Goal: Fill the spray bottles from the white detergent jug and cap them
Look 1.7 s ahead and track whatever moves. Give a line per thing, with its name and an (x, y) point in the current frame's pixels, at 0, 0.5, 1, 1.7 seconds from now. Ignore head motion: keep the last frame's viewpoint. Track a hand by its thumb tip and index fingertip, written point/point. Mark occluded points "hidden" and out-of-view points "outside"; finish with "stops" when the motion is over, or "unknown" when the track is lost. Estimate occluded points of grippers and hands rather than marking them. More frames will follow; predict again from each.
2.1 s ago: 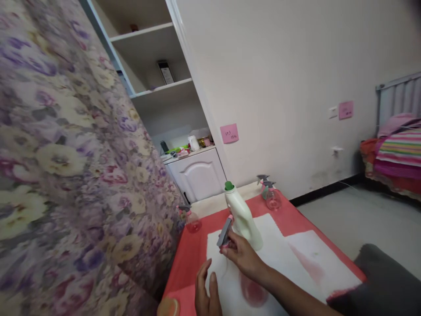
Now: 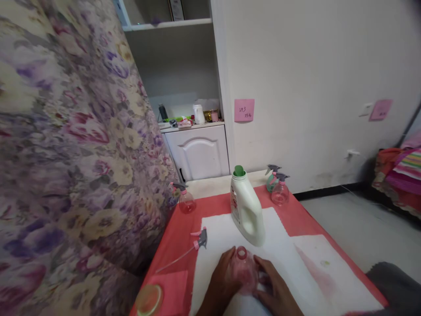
clear pink round spray bottle: (244, 270) (237, 265) (238, 266) (232, 270)
white detergent jug with green spout: (246, 208) (246, 208) (240, 209) (293, 245)
left hand: (240, 274)/(236, 250) (242, 283)/(231, 246) (243, 292)/(232, 247) (227, 265)/(225, 244)
right hand: (257, 291)/(252, 259) (265, 230)/(268, 220) (247, 210)/(254, 218) (298, 231)/(308, 235)

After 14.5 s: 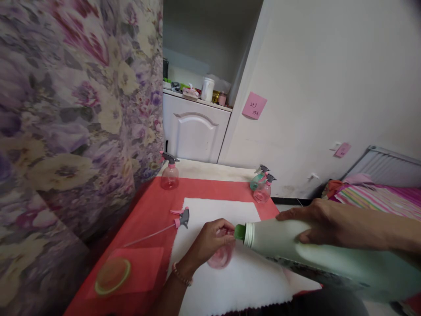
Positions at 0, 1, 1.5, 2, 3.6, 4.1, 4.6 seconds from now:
clear pink round spray bottle: (220, 254) (221, 253) (220, 254) (221, 252) (223, 244) (237, 249) (241, 254)
white detergent jug with green spout: (313, 252) (313, 253) (313, 253) (312, 264) (229, 190) stops
left hand: (234, 239)/(236, 233) (234, 239)/(237, 233) (235, 239)/(236, 233) (233, 237)/(235, 231) (226, 263)/(224, 226) (248, 262)/(234, 231) unknown
right hand: (303, 240)/(279, 224) (303, 241)/(278, 223) (304, 244)/(277, 225) (305, 250)/(283, 228) (274, 223)/(263, 215) unknown

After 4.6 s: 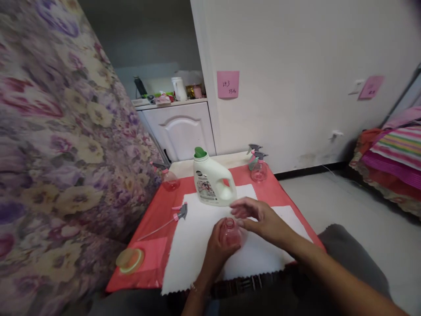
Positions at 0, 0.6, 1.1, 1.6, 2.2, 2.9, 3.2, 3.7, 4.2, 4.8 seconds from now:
clear pink round spray bottle: (223, 236) (230, 239) (230, 237) (229, 237) (230, 236) (231, 238) (232, 238) (233, 237) (235, 239) (234, 243)
grey and pink trigger spray head with tube: (181, 212) (181, 212) (180, 213) (182, 193) (198, 194) (224, 213) stops
right hand: (234, 228)/(232, 216) (236, 258)/(229, 221) (236, 257)/(229, 222) (234, 255)/(229, 221) (234, 254)/(230, 220) (234, 255)/(230, 220) (235, 255)/(230, 220) (234, 254)/(230, 220) (237, 240)/(233, 215) (229, 226)/(223, 220)

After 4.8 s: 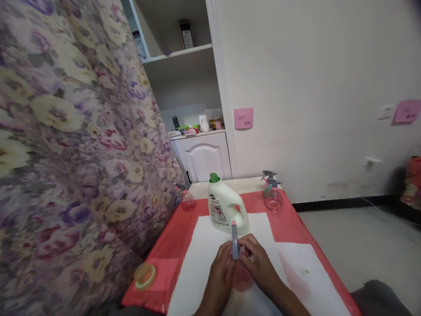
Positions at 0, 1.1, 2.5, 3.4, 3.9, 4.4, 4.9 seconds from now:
left hand: (236, 258)/(238, 244) (236, 234)/(239, 244) (238, 238)/(237, 247) stops

